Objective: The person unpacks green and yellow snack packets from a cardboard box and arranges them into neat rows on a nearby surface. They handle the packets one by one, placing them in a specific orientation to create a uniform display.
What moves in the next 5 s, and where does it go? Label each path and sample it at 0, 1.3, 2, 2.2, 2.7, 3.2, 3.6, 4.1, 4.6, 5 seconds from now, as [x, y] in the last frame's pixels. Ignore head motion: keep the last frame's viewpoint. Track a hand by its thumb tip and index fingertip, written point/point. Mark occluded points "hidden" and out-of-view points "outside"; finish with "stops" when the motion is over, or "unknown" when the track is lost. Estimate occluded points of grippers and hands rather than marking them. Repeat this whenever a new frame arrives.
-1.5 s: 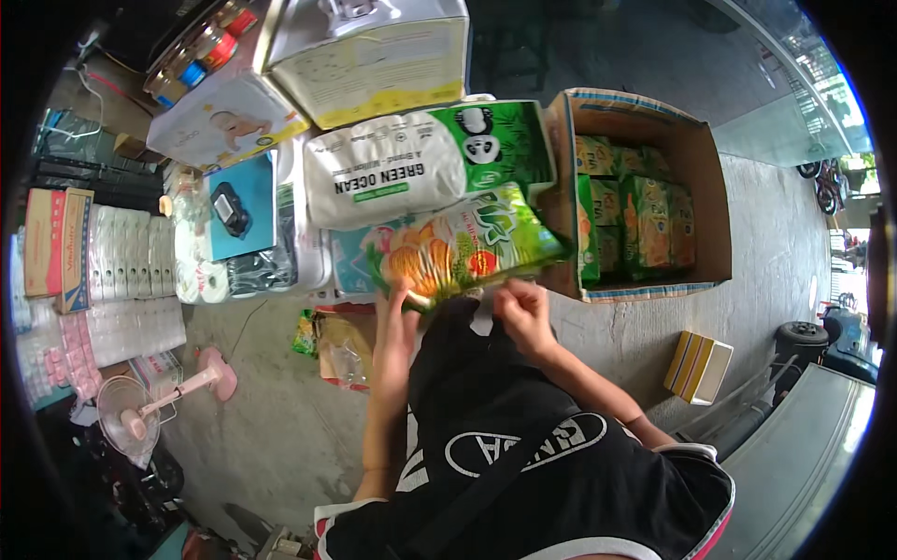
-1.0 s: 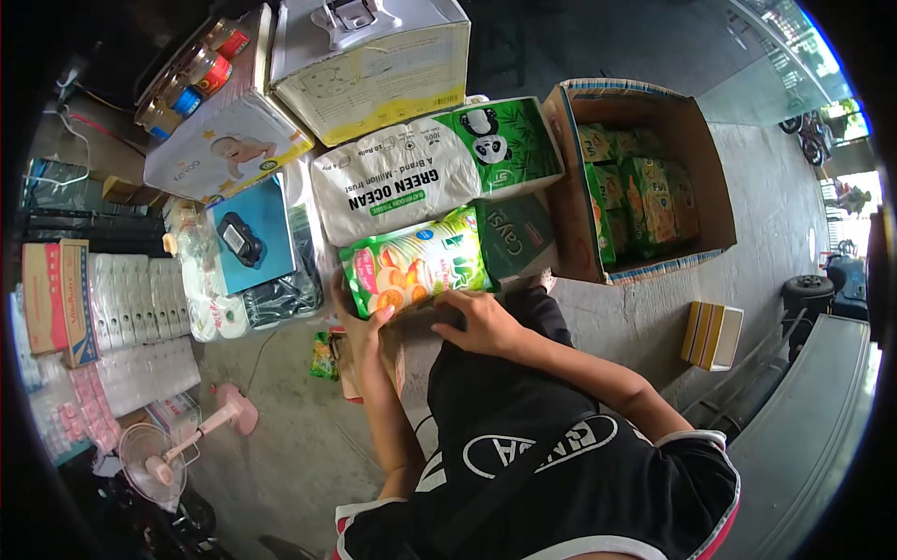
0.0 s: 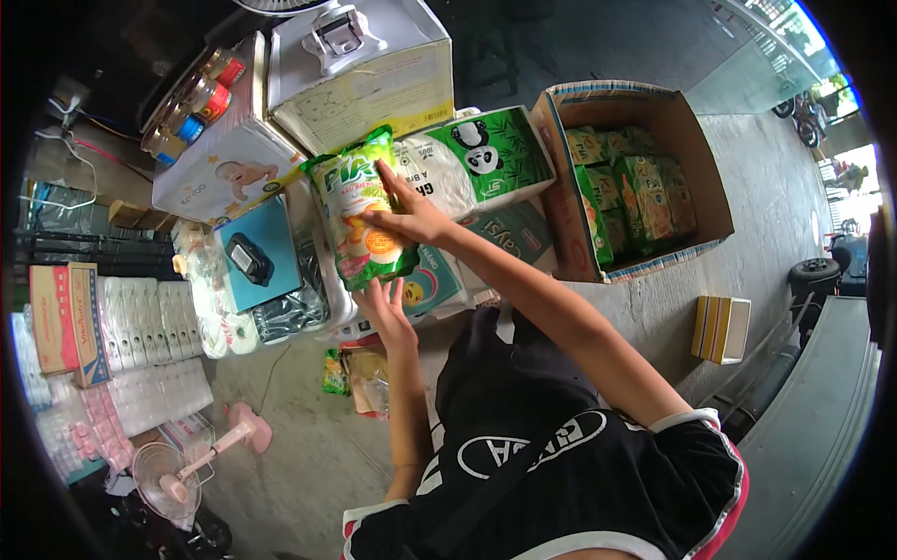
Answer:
green and yellow snack packet: [593, 217] [576, 217] [554, 282] [509, 264] [497, 244] [516, 242] stops
green and yellow snack packet: [643, 200] [643, 200] [643, 200] [643, 200] [643, 200] [643, 200] [643, 200] [636, 197] [565, 265] [448, 342]
left hand: [371, 283]/[358, 275] [375, 274]/[382, 268] [523, 286]/[523, 260] [494, 273]/[501, 268] [516, 279]/[523, 300] [603, 272]/[596, 287] [638, 224]/[611, 235] [632, 256]/[606, 253] [522, 283]/[531, 262] [430, 356]/[433, 332]
right hand: [369, 221]/[379, 164] [582, 212]/[585, 223] [581, 336]/[574, 326] [535, 287]/[530, 286] [518, 262]/[517, 259] [603, 207]/[609, 206] [647, 214]/[654, 211] [650, 201]/[643, 200] [605, 249]/[589, 260] [454, 315]/[464, 306]

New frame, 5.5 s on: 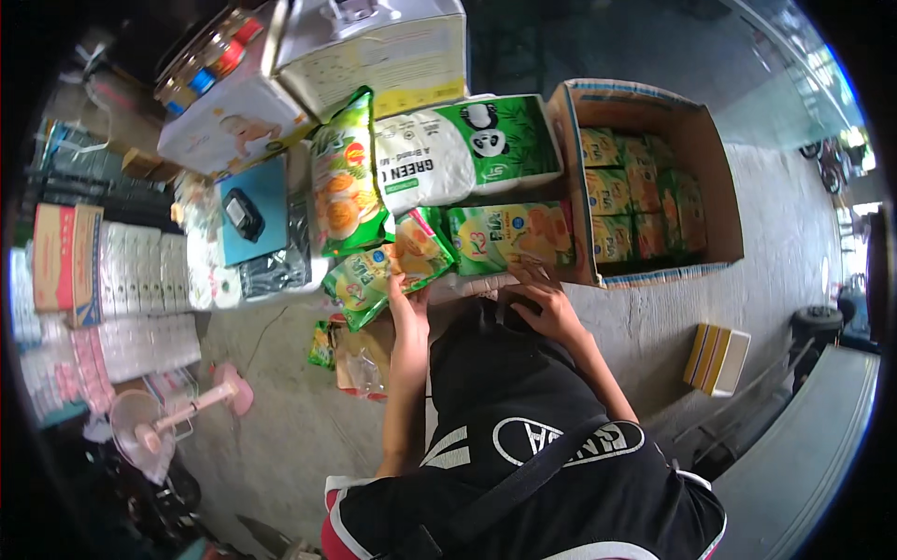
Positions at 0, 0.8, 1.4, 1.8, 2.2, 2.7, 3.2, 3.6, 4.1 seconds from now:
green and yellow snack packet: [391, 266] [401, 248] [381, 259] stops
green and yellow snack packet: [683, 211] [683, 211] [683, 211] [678, 209] [673, 210] [666, 200] [452, 150] [409, 145] [410, 146]
left hand: [397, 277]/[403, 272] [384, 256]/[399, 268] [489, 303]/[453, 297] [623, 200]/[587, 197] [670, 245]/[654, 241] [668, 221]/[648, 238] [460, 196]/[424, 172] [416, 178]/[387, 150] [414, 177]/[388, 149]
right hand: [518, 310]/[511, 280] [516, 303]/[513, 246] [660, 215]/[598, 187] [691, 210]/[683, 217] [685, 203]/[677, 205] [678, 207]/[663, 195] [465, 152]/[469, 140] [423, 163]/[435, 144] [490, 280]/[473, 225]

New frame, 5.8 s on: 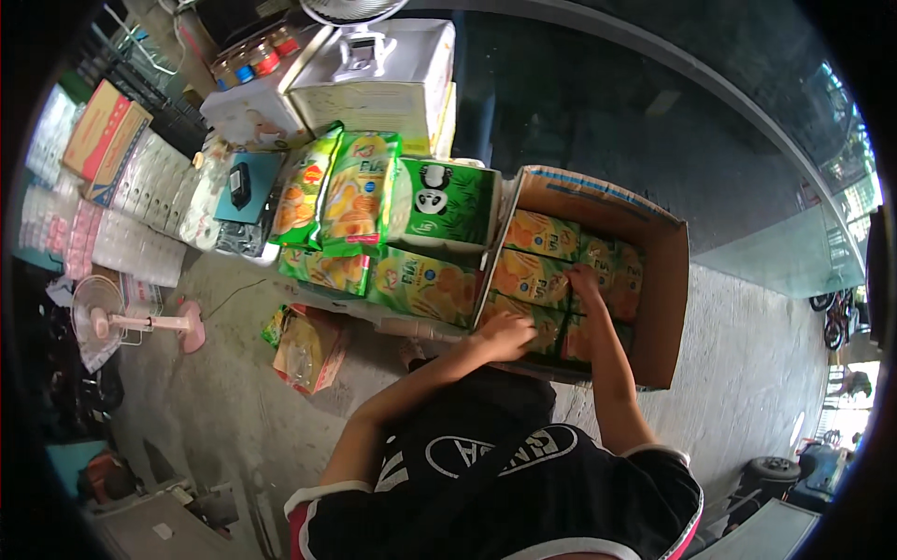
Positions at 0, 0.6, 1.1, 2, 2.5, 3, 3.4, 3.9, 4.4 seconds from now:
green and yellow snack packet: [531, 277] [521, 249] [413, 202] [414, 201] [414, 201] [414, 201] [414, 201] [414, 201] [404, 191]
green and yellow snack packet: [527, 323] [527, 323] [527, 323] [527, 323] [514, 329] [510, 330] [516, 332] [543, 296] [463, 210]
left hand: [533, 345]/[543, 327] [486, 300]/[484, 267] [404, 259]/[401, 256] [482, 320]/[476, 327] [515, 317]/[516, 306] [503, 307]/[505, 304] [511, 311]/[514, 311] [546, 295]/[540, 292] [432, 202]/[419, 176]
right hand: [563, 269]/[570, 276] [575, 233]/[595, 237] [403, 258]/[407, 219] [509, 253]/[510, 243] [536, 319]/[538, 316] [531, 320]/[539, 316] [537, 341]/[540, 344] [584, 300]/[574, 276] [462, 249]/[499, 201]

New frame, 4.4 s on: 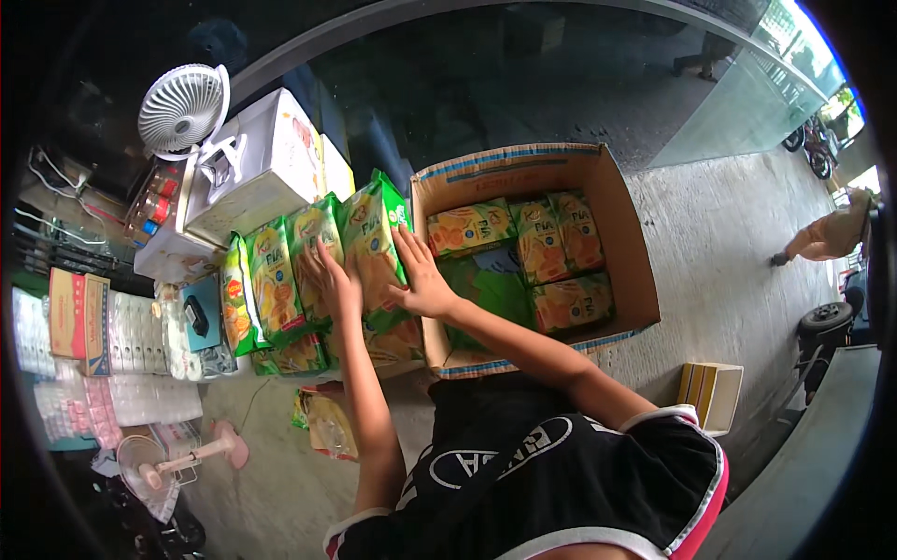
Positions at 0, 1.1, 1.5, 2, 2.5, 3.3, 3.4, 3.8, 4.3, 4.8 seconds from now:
green and yellow snack packet: [572, 302] [572, 302] [572, 302] [567, 303] [561, 300] [567, 302] [563, 301] [564, 300] [559, 303] [553, 283]
left hand: [345, 255]/[322, 240] [381, 272]/[378, 253] [505, 269]/[503, 263] [528, 306]/[513, 307] [531, 306]/[520, 301] [530, 322]/[525, 326] [527, 322]/[522, 326] [531, 320]/[517, 324] [546, 306]/[528, 315] [538, 278]/[516, 292]
right hand: [385, 288]/[396, 228] [390, 282]/[400, 249] [421, 290]/[422, 269] [564, 320]/[561, 307] [556, 311]/[555, 308] [560, 320]/[558, 307] [559, 319]/[554, 305] [558, 319]/[558, 305] [570, 291]/[593, 273] [577, 272]/[601, 264]

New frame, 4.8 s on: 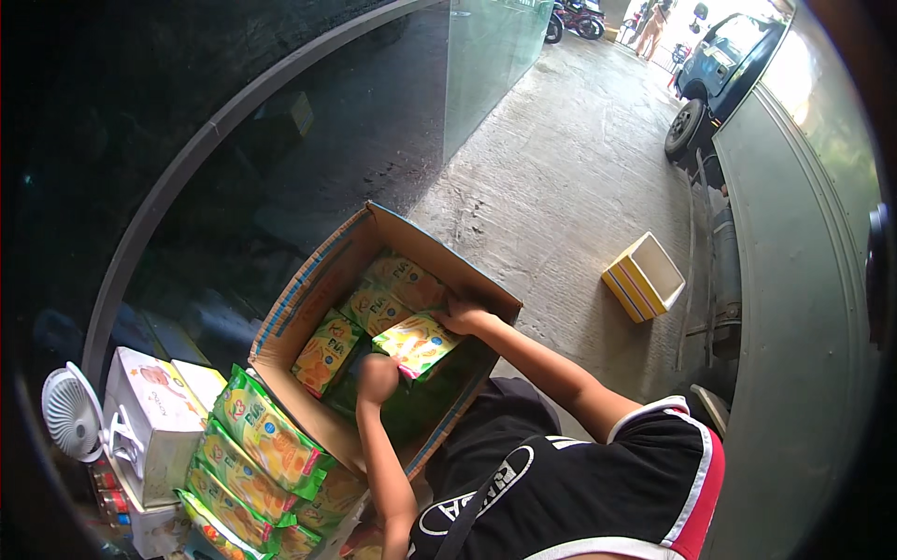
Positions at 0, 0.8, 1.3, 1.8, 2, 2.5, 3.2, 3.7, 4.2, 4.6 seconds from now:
green and yellow snack packet: [418, 343] [421, 344] [370, 451] [337, 544] [324, 556] [302, 541] [258, 554] [221, 482] [221, 479] [213, 503]
left hand: [398, 355]/[391, 379] [404, 360]/[399, 372] [328, 504]/[329, 521] outside outside outside outside [210, 492]/[193, 482] [208, 490]/[187, 477] [215, 479]/[197, 467]
right hand: [431, 316]/[447, 289] [435, 318]/[447, 295] [383, 380]/[393, 385] [332, 504]/[330, 485] [331, 539]/[315, 507] [312, 537]/[300, 499] [281, 548]/[284, 505] [273, 528]/[259, 488] [326, 550]/[293, 520] [378, 399]/[378, 378]

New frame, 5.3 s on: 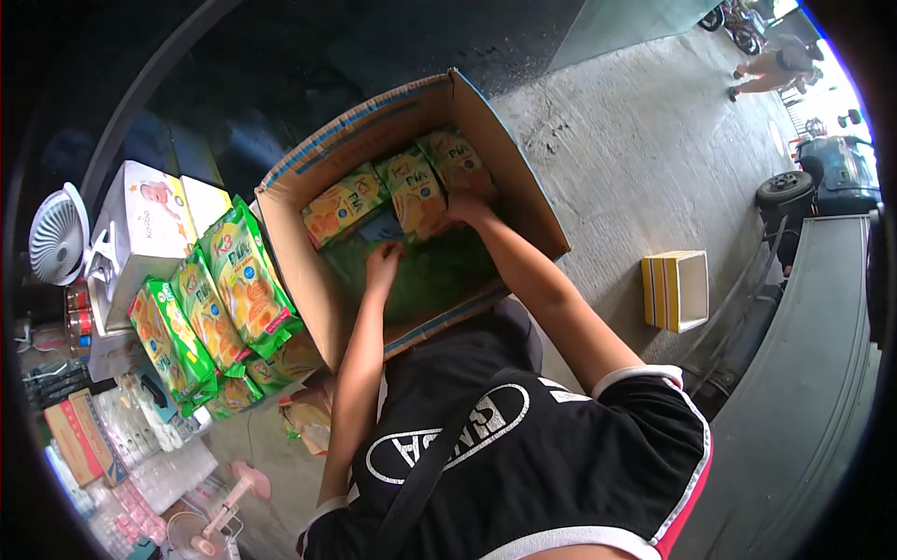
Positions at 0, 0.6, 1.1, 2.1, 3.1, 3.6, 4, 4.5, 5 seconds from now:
green and yellow snack packet: [415, 193] [352, 219] [176, 326] [187, 321] stops
green and yellow snack packet: [458, 165] [458, 165] [458, 165] [458, 165] [444, 176] [429, 185] [382, 190] [242, 269] [239, 277]
left hand: [400, 244]/[400, 245] [360, 282]/[369, 285] [198, 396]/[192, 389] [315, 361]/[290, 336] [414, 250]/[412, 246] [410, 259]/[406, 256] [310, 347]/[310, 338] [326, 390]/[314, 365] [390, 320]/[386, 295]
right hand: [430, 218]/[436, 220] [400, 225]/[414, 231] [215, 346]/[239, 346] [424, 211]/[436, 210] [459, 182]/[471, 187] [436, 203]/[451, 201] [418, 192]/[405, 193] [266, 267]/[273, 274] [396, 200]/[398, 210]

